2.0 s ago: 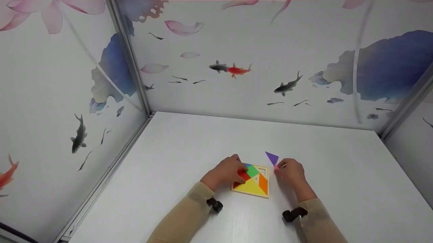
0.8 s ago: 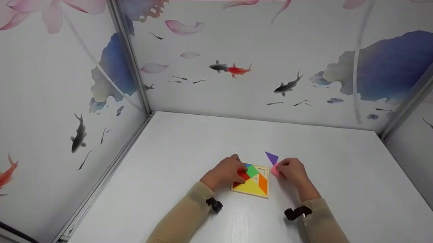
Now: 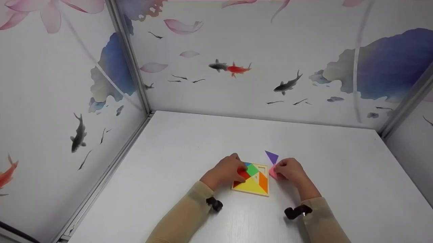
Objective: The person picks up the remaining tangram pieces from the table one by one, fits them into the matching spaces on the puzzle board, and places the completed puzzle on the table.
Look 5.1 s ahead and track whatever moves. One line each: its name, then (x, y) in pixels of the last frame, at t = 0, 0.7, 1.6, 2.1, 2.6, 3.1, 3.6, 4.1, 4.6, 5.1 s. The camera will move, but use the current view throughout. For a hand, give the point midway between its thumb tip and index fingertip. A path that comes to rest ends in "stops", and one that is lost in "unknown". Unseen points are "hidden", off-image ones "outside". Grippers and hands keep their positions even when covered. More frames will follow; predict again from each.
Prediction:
small pink triangle piece: (273, 172) (269, 173) (265, 172) (262, 173) (259, 174) (257, 174) stops
right hand: (277, 169) (274, 170) (269, 169) (266, 170) (264, 172) (262, 173) stops

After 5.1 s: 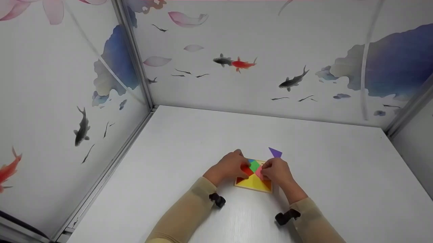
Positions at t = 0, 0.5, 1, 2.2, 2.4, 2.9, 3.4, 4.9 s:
right hand: (264, 171) (264, 172) (264, 173) (266, 167) (268, 165) (276, 160) (282, 157) (281, 164)

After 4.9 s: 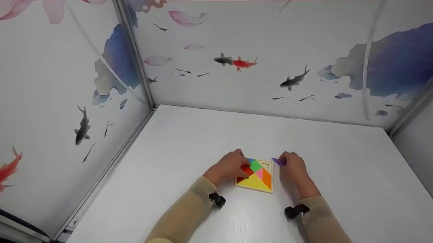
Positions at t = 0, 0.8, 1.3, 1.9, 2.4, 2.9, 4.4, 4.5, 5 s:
purple triangle piece: (279, 161) (278, 166) stops

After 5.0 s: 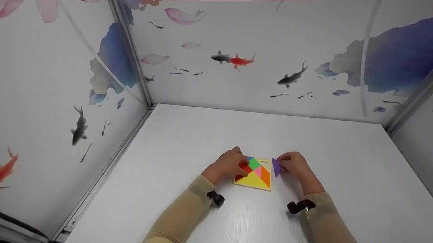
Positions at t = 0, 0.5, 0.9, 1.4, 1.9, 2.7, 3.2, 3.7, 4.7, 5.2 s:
purple triangle piece: (277, 167) (276, 164) (275, 162) (273, 160) (271, 160) (267, 161) (266, 162) stops
right hand: (280, 162) (281, 160) (281, 157) (279, 156) (276, 158) (274, 157) (273, 159) stops

